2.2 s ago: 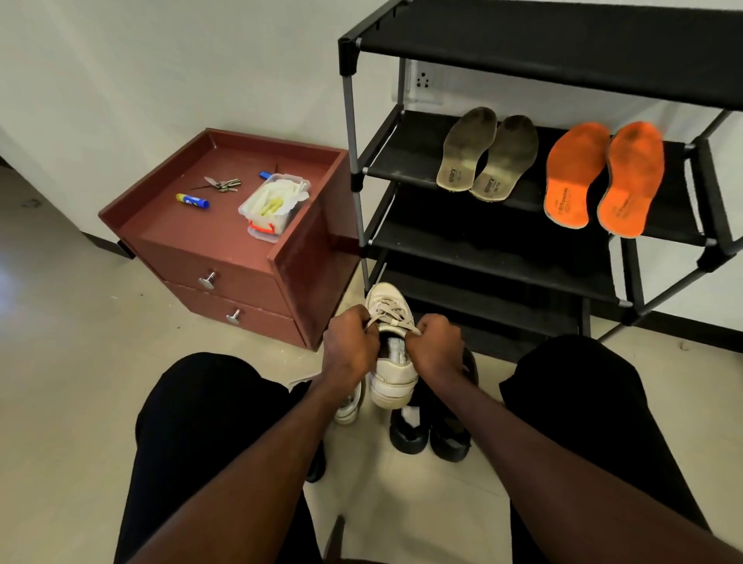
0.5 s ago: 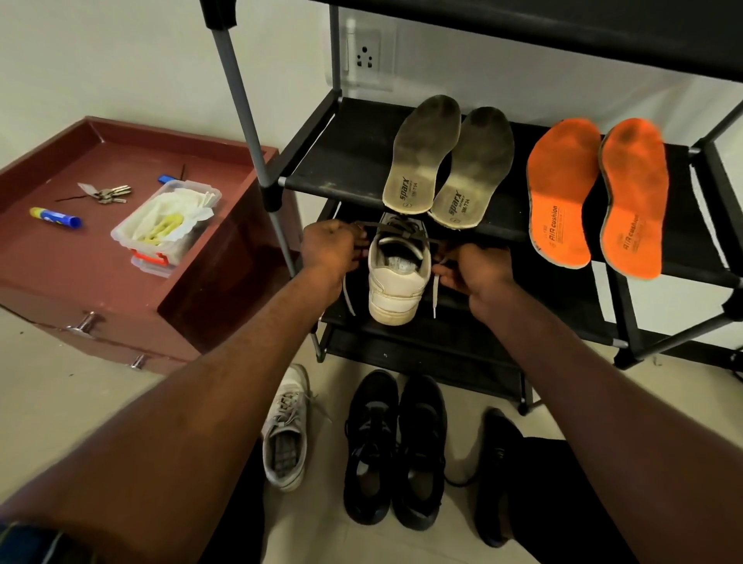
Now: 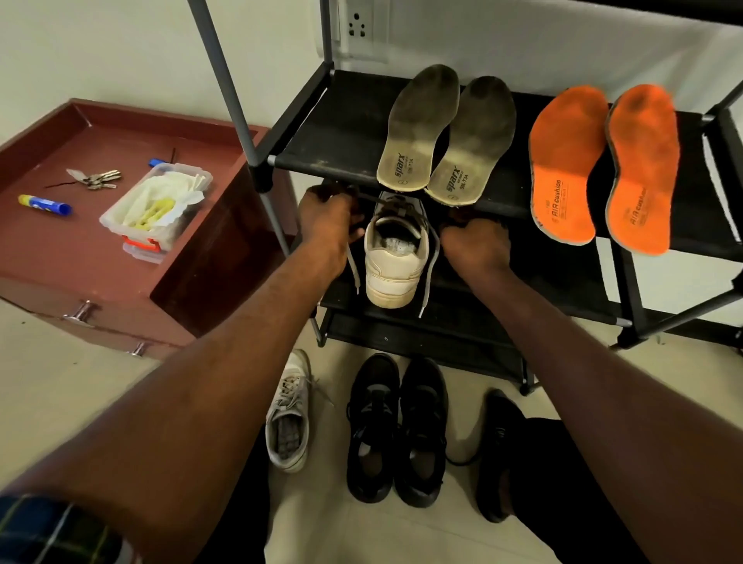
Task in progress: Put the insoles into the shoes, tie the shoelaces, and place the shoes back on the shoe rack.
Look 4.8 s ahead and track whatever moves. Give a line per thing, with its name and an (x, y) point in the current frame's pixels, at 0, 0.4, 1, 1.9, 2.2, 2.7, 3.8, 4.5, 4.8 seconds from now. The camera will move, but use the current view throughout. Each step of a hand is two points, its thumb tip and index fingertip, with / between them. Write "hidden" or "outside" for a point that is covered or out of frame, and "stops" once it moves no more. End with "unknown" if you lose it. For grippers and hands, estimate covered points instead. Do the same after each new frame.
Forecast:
olive-grey insole: (417, 128) (417, 128) (417, 128) (390, 178) (413, 330) (467, 333) (456, 247) stops
olive-grey insole: (472, 141) (472, 141) (472, 141) (459, 162) (477, 336) (537, 337) (506, 251) (518, 259) (518, 259)
left hand: (352, 199)/(344, 193) (391, 219)/(377, 204) (357, 215)/(366, 226) (396, 280)/(376, 265) (406, 436)/(389, 414) (458, 414)/(444, 391) (449, 282)/(444, 280) (491, 225)/(504, 253) (546, 214)/(545, 222)
right hand: (450, 226)/(449, 239) (426, 213)/(426, 217) (455, 259)/(437, 244) (450, 287)/(455, 277) (467, 454)/(466, 433) (521, 410)/(523, 400) (506, 279)/(513, 279) (674, 265)/(625, 272) (620, 228)/(619, 235)

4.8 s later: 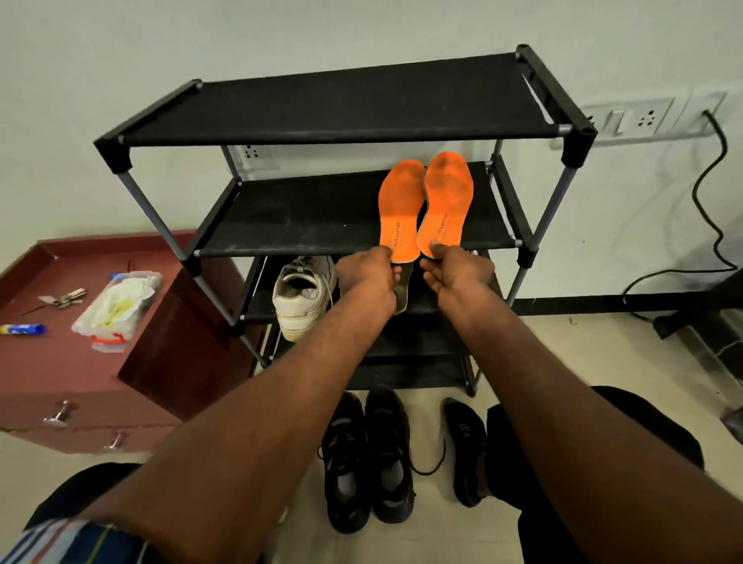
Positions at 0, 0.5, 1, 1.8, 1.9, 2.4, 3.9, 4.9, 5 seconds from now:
white sneaker: (302, 295) (302, 295) (302, 295) (302, 295) (302, 295) (302, 295) (272, 351) (310, 232) (311, 232)
orange insole: (401, 210) (391, 280) (407, 350) (429, 284) (426, 284) (431, 284) (395, 292) stops
orange insole: (446, 203) (453, 292) (468, 339) (465, 277) (468, 277) (472, 281) (459, 272) stops
left hand: (386, 248)/(386, 253) (375, 361)/(372, 354) (395, 408)/(396, 398) (421, 311)/(417, 310) (419, 310)/(416, 309) (419, 305)/(416, 310) (246, 343)/(238, 336) (273, 188)/(274, 200) (267, 188)/(270, 197)
right hand: (430, 246)/(433, 250) (444, 383)/(445, 366) (477, 399)/(474, 380) (478, 301)/(492, 292) (479, 304)/(497, 298) (486, 306)/(494, 307) (298, 335)/(294, 316) (319, 189)/(320, 186) (326, 187)/(324, 186)

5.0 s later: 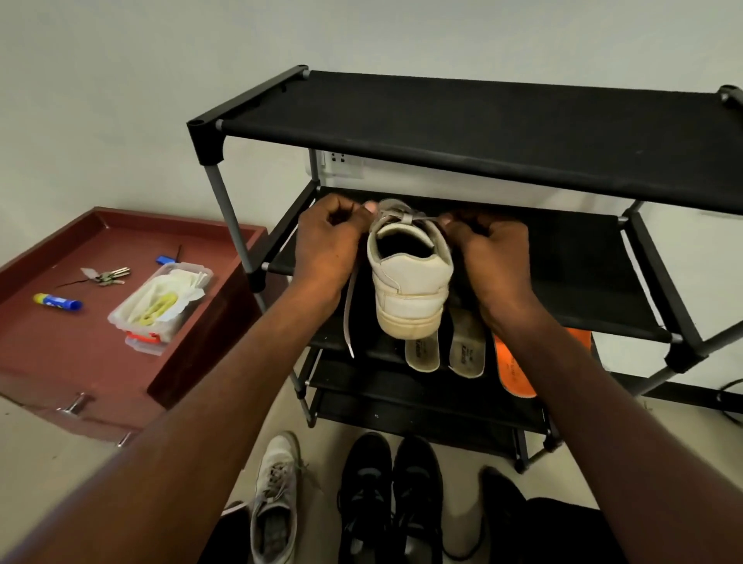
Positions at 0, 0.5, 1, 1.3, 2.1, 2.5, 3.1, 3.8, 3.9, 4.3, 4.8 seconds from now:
left hand: (372, 207)/(370, 219) (397, 214)/(381, 205) (372, 215)/(377, 204) (357, 233)/(365, 225) (370, 250)/(369, 220) (378, 224)/(370, 214) (342, 203)/(354, 211) (370, 208)/(376, 205) (362, 203)/(368, 199) (363, 212)/(368, 214) (390, 199)/(406, 203)
right hand: (444, 220)/(439, 217) (432, 218)/(436, 208) (422, 228)/(419, 210) (424, 223)/(414, 214) (434, 212)/(421, 213) (431, 219)/(428, 207) (456, 216)/(449, 212) (431, 217)/(430, 210) (430, 216)/(431, 212) (436, 216)/(435, 214) (446, 182)/(426, 225)

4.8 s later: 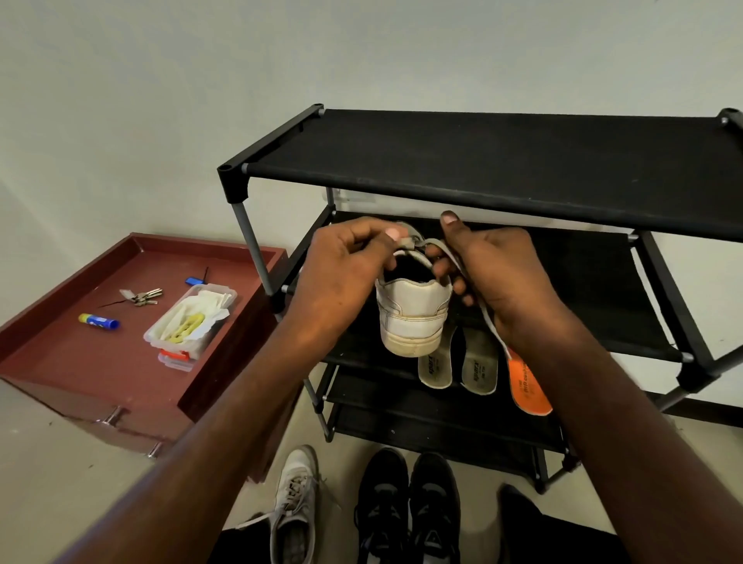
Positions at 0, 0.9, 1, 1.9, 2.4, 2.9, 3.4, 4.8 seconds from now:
white sneaker: (413, 293) (415, 297) (415, 295) (414, 291) (414, 292) (411, 291) (411, 284) (429, 246)
white sneaker: (296, 506) (296, 506) (296, 506) (296, 506) (296, 506) (296, 506) (296, 506) (277, 528)
left hand: (396, 233)/(411, 235) (410, 242)/(427, 247) (406, 240)/(422, 248) (397, 255)/(396, 262) (390, 257)/(406, 265) (395, 267)/(387, 299) (428, 335)/(398, 260) (263, 553)/(259, 552)
right hand: (448, 214)/(432, 253) (448, 202)/(420, 228) (451, 192)/(426, 212) (425, 242)/(417, 278) (423, 238)/(411, 242) (429, 270)/(419, 297) (416, 312)/(426, 254) (317, 487)/(319, 490)

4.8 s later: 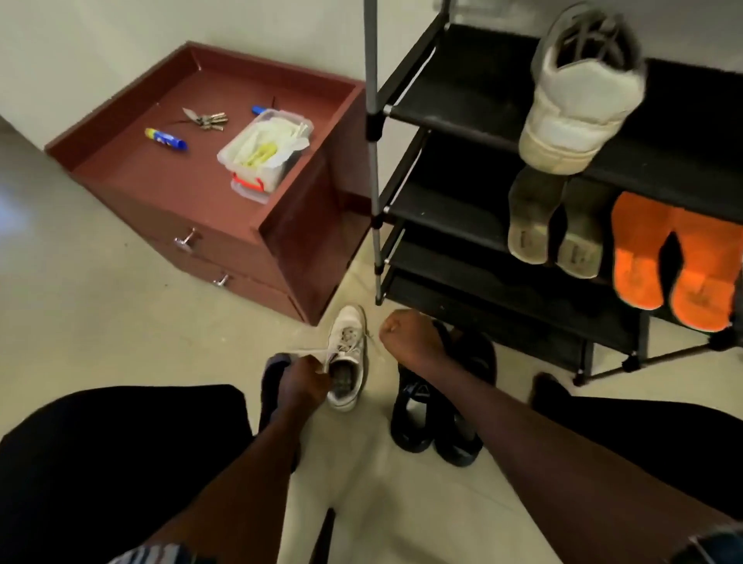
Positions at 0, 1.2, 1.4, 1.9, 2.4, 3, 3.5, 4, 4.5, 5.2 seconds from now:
white sneaker: (346, 357) (358, 349) (390, 380) (564, 138) (485, 28) outside (501, 2) (503, 3) (500, 1) outside
left hand: (326, 376)/(320, 375) (357, 334)/(346, 327) (371, 320)/(357, 316) (445, 95)/(435, 77) outside/(450, 2) outside (468, 28)/(472, 8) (459, 27)/(464, 23) (447, 30)/(448, 35) (445, 28)/(440, 46)
right hand: (384, 333)/(384, 336) (380, 341)/(377, 316) (403, 327)/(405, 294) (521, 105)/(541, 64) (542, 32)/(537, 5) (566, 14)/outside (508, 40)/(515, 10) (507, 41)/(507, 27) (524, 45)/(530, 17) (533, 33)/(533, 23)

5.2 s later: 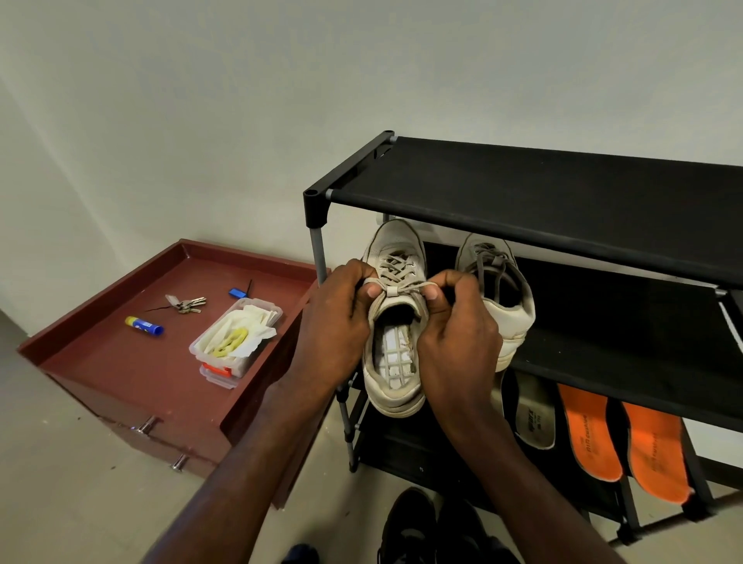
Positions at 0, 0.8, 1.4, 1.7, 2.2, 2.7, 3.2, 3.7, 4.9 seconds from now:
white sneaker: (395, 319) (403, 324) (402, 321) (404, 315) (401, 310) (396, 342) (401, 338) (400, 320) (407, 318)
left hand: (374, 280)/(372, 290) (338, 271)/(344, 279) (346, 264)/(356, 280) (336, 265)/(350, 276) (352, 260)/(366, 272) (423, 281)/(434, 269) (432, 270)/(438, 238) (384, 256)/(391, 252) (405, 360)/(394, 309)
right hand: (437, 289)/(436, 280) (479, 280)/(476, 270) (463, 274)/(442, 278) (464, 274)/(440, 271) (449, 266)/(437, 266) (436, 243)/(424, 274) (446, 198)/(426, 230) (418, 233)/(413, 237) (464, 337)/(497, 292)

